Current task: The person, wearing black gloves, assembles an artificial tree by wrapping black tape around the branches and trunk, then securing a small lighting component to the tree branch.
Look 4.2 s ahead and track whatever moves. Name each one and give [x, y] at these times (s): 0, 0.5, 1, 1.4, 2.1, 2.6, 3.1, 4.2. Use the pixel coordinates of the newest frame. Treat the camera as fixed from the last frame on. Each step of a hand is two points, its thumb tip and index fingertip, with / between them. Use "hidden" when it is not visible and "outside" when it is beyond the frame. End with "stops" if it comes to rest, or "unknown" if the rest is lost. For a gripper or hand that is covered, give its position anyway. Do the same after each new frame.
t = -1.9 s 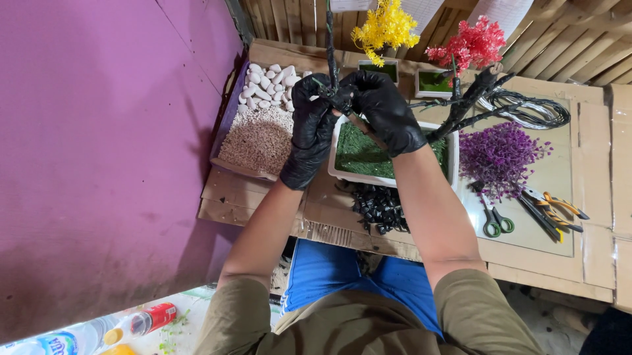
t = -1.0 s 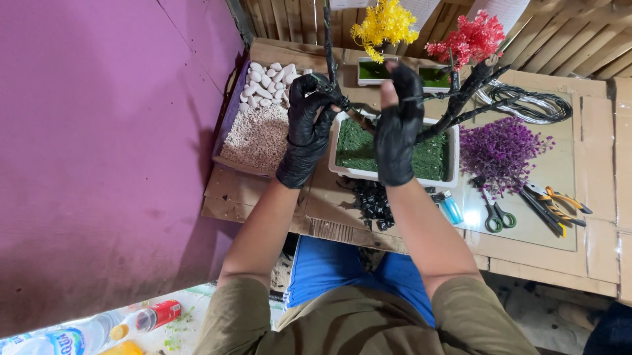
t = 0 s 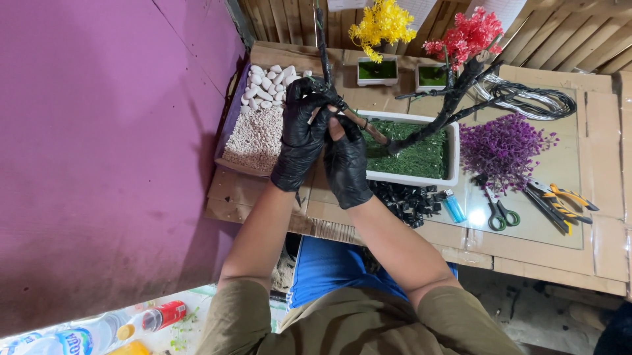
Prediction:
black tape strip: [338, 108] [338, 109] [336, 113] [336, 119] [341, 121] [349, 124] [349, 120] [354, 122]
left hand: [333, 101]/[333, 98] [334, 103]/[334, 98] [333, 100]/[335, 98] [330, 102]/[333, 100] [332, 106]/[332, 102] [335, 112]/[333, 106] [344, 119]/[336, 108] [345, 112]/[345, 89]
right hand: [331, 111]/[328, 106] [331, 110]/[329, 102] [330, 115]/[329, 113] [336, 127]/[329, 128] [351, 140]/[344, 135] [372, 133]/[361, 124] [377, 125]/[359, 116] [375, 121]/[380, 120]

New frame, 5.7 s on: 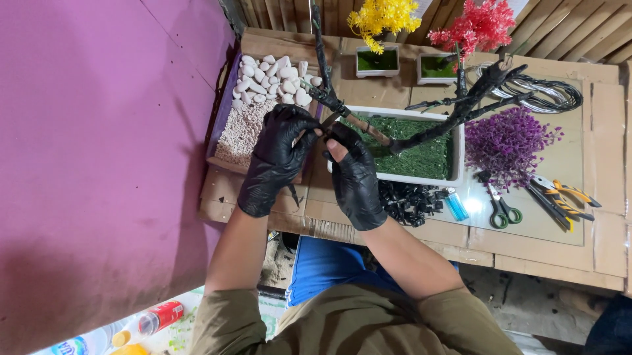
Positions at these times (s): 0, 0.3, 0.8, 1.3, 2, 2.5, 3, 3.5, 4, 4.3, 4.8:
black tape strip: [330, 120] [329, 121] [312, 136] [343, 126] [352, 112] [350, 117] [347, 116] [341, 118] [337, 115] [332, 123] [326, 121]
left hand: [316, 130]/[321, 127] [313, 139]/[314, 136] [293, 133]/[303, 133] [334, 118]/[335, 106] [332, 119]/[336, 109] [333, 86]/[344, 79] [337, 107]/[340, 80] [338, 112]/[336, 95] [332, 117]/[328, 109] [333, 125]/[330, 119] [326, 135]/[321, 129]
right hand: [326, 133]/[325, 116] [320, 129]/[317, 120] [330, 130]/[321, 127] [350, 145]/[340, 141] [381, 115]/[367, 106] [375, 109]/[360, 102] [375, 110]/[359, 97] [381, 131]/[369, 121] [341, 152]/[331, 144] [329, 136]/[326, 117] [321, 126]/[319, 119]

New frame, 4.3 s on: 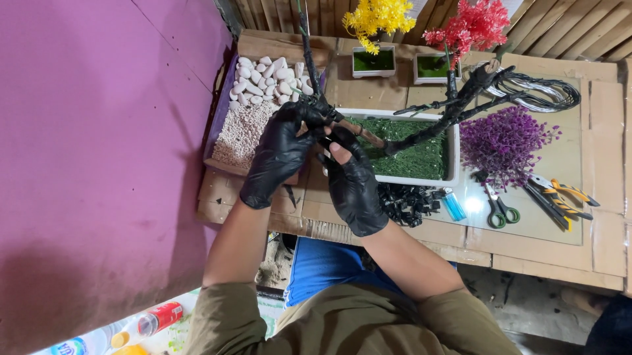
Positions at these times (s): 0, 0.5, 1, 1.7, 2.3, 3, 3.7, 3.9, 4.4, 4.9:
black tape strip: [331, 126] [325, 125] [327, 124] [343, 119] [338, 114] [338, 112] [339, 111] [338, 112] [340, 108] [341, 107]
left hand: [332, 128]/[330, 122] [326, 138]/[320, 132] [310, 119]/[317, 109] [344, 117]/[341, 106] [342, 114]/[335, 106] [345, 117]/[337, 106] [343, 113]/[342, 110] [342, 111]/[340, 107] [343, 112]/[337, 108] [349, 112]/[341, 110]
right hand: [328, 139]/[325, 120] [320, 129]/[318, 123] [323, 129]/[323, 131] [363, 130]/[355, 127] [335, 133]/[343, 107] [359, 110]/[362, 92] [352, 102]/[348, 101] [341, 122]/[347, 96] [341, 110]/[343, 100] [344, 103]/[343, 105]

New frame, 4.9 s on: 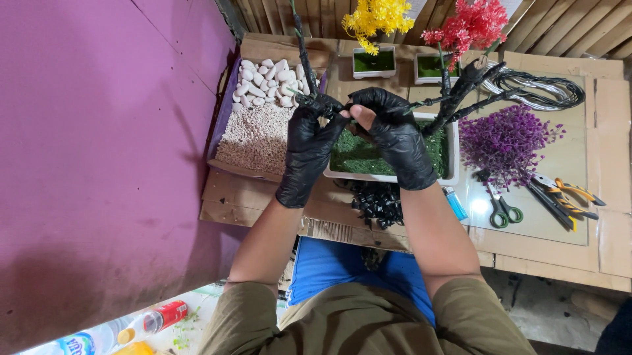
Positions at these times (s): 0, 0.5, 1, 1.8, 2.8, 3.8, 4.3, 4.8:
black tape strip: [346, 108] [346, 109] [342, 112] [345, 109] [343, 113] [345, 118] [347, 119] [339, 124]
blue lighter: [456, 205] [456, 205] [456, 205] [456, 205] [456, 205] [456, 200] [434, 215] [379, 153]
left hand: [354, 113]/[346, 111] [354, 114]/[345, 110] [346, 120]/[334, 109] [345, 116]/[333, 109] [330, 99]/[329, 79] [354, 103]/[346, 93] [349, 106]/[342, 99] [340, 108]/[343, 105]
right hand: [349, 105]/[348, 106] [344, 103]/[345, 106] [344, 100]/[346, 105] [347, 97]/[343, 104] [343, 101]/[340, 95] [457, 208]/[466, 202] [432, 224]/[434, 206] [362, 151]/[369, 156]

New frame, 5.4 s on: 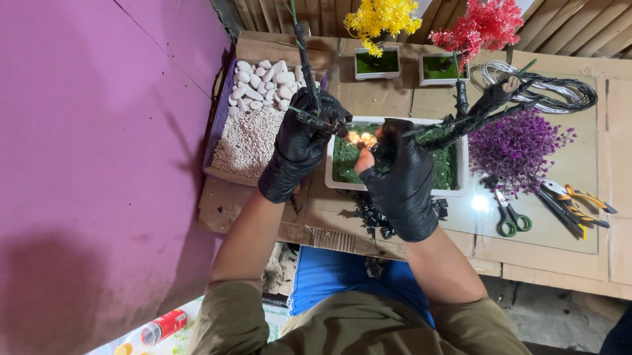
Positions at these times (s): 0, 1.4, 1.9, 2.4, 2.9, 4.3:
blue lighter: [379, 152] [370, 146] [358, 159] [360, 159] [364, 157] [359, 161]
left hand: [339, 112]/[338, 102] [347, 118]/[345, 111] [337, 123]/[336, 113] [346, 117]/[344, 111] [322, 118]/[322, 119] [335, 162]/[332, 137]
right hand: [362, 147]/[379, 133] [356, 147]/[373, 125] [341, 158]/[352, 128] [344, 158]/[362, 121] [342, 158]/[363, 121] [341, 139]/[348, 128]

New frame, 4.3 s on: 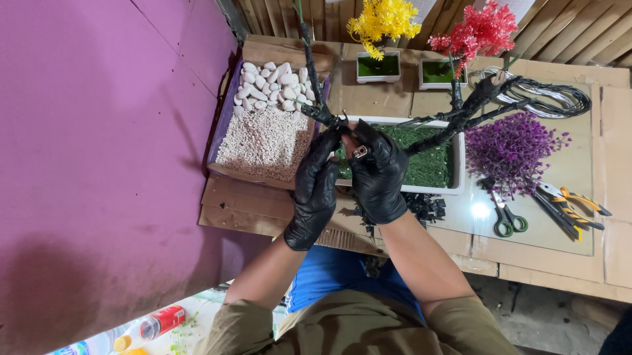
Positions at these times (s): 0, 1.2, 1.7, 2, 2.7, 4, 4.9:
blue lighter: [361, 153] [355, 150] [357, 155] [363, 152] [354, 144] [357, 146] [382, 141]
left hand: [337, 157]/[335, 133] [335, 147]/[331, 130] [336, 129]/[330, 118] [340, 127]/[334, 116] [342, 128]/[333, 115] [351, 128]/[341, 112] [349, 123]/[344, 109]
right hand: [344, 135]/[350, 124] [339, 132]/[345, 130] [342, 135]/[346, 131] [343, 129]/[348, 127] [335, 129]/[339, 128] [337, 128]/[341, 127] [359, 145]/[369, 135]

